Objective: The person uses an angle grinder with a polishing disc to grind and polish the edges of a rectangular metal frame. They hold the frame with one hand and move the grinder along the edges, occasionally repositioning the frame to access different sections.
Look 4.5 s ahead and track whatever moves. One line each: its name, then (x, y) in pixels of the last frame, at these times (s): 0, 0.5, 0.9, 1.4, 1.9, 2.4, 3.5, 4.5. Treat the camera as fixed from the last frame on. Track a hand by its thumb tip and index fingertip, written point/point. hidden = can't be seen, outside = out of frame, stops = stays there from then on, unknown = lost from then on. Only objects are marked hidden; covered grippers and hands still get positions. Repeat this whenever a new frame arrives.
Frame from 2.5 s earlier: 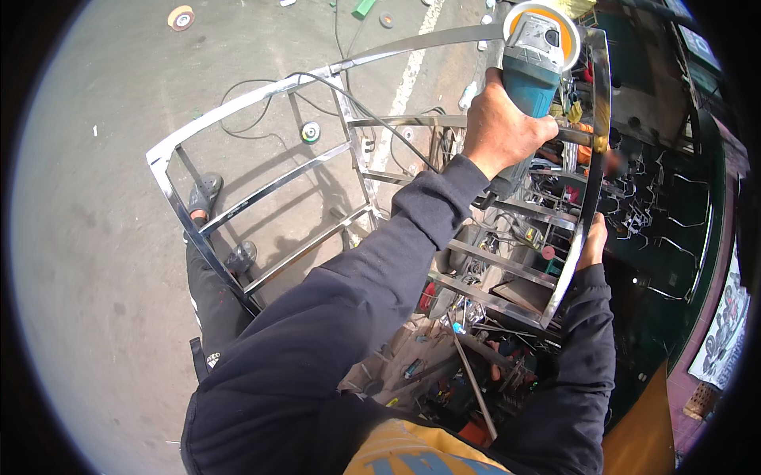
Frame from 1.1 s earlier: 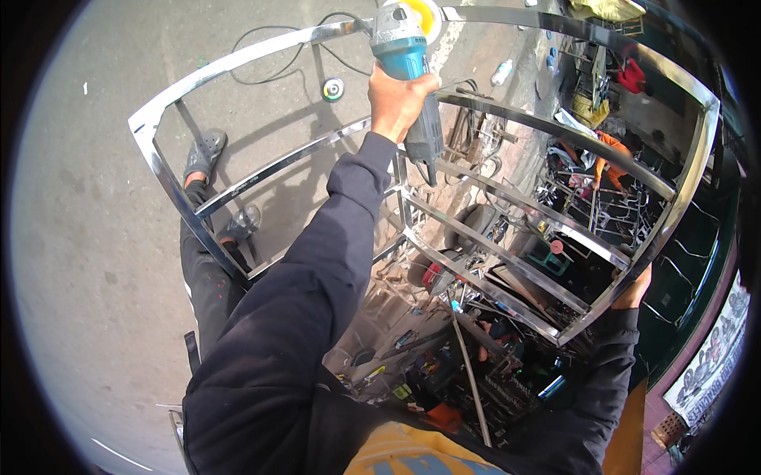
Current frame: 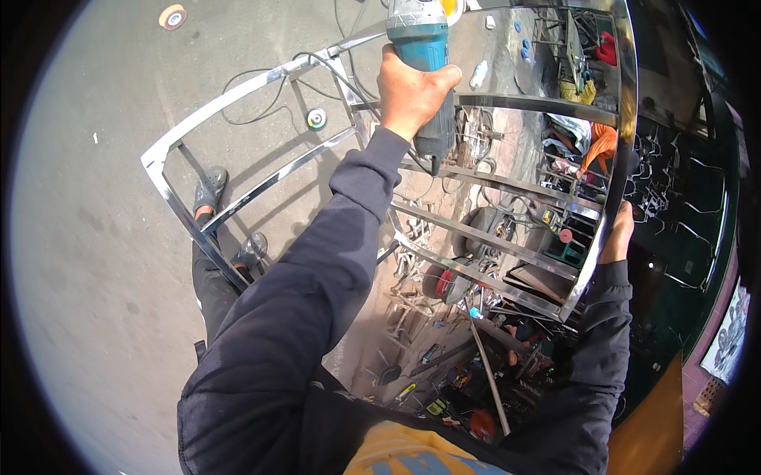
teal angle grinder with polishing disc: (422, 50) (509, 46) (402, 70) (390, 71) (441, 60) (491, 47) (551, 61) (533, 73)
left hand: (451, 69)/(417, 52) (527, 81)/(485, 47) (431, 88)/(397, 72) (416, 90)/(394, 74) (469, 88)/(437, 63) (518, 85)/(483, 46) (564, 106)/(533, 51) (536, 114)/(519, 59)
right hand: (619, 202)/(606, 198) (614, 195)/(598, 196) (626, 202)/(613, 203) (627, 200)/(613, 202) (615, 192)/(598, 195) (606, 187)/(598, 196) (595, 184)/(585, 188) (594, 186)/(579, 187)

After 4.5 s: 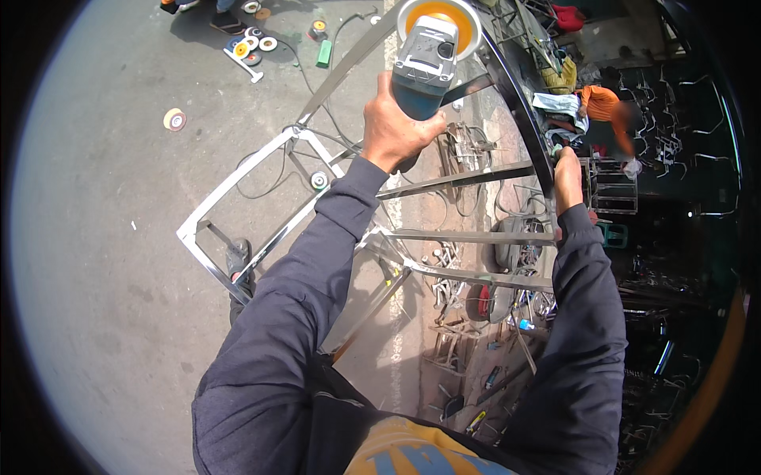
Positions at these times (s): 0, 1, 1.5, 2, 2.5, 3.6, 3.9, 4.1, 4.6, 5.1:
teal angle grinder with polishing disc: (422, 81) (388, 44) (75, 191) (127, 227) (155, 255) (156, 224) (189, 176) (220, 137) (187, 179) (217, 159)
small green polishing compound block: (558, 150) (555, 144) (503, 173) (406, 225) (287, 275) (272, 280) (271, 284) (273, 292) (271, 291) (264, 294)
left hand: (441, 112)/(407, 76) (413, 64)/(372, 34) (83, 177)/(80, 179) (112, 249)/(117, 217) (154, 278)/(148, 248) (146, 246)/(147, 214) (172, 190)/(184, 163) (202, 150)/(219, 126) (166, 171)/(188, 158) (193, 162)/(215, 143)

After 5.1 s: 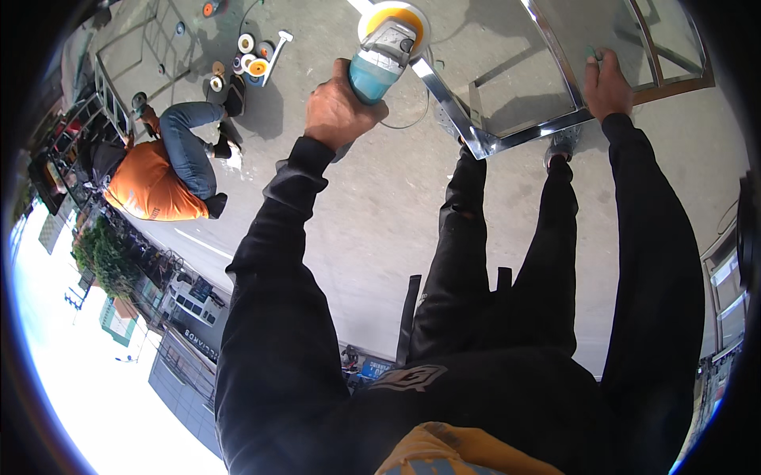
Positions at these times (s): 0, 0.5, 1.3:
teal angle grinder with polishing disc: (377, 67) (322, 46) (361, 92)
left hand: (377, 104)/(352, 71) (346, 67)/(324, 51) (389, 99)/(362, 102)

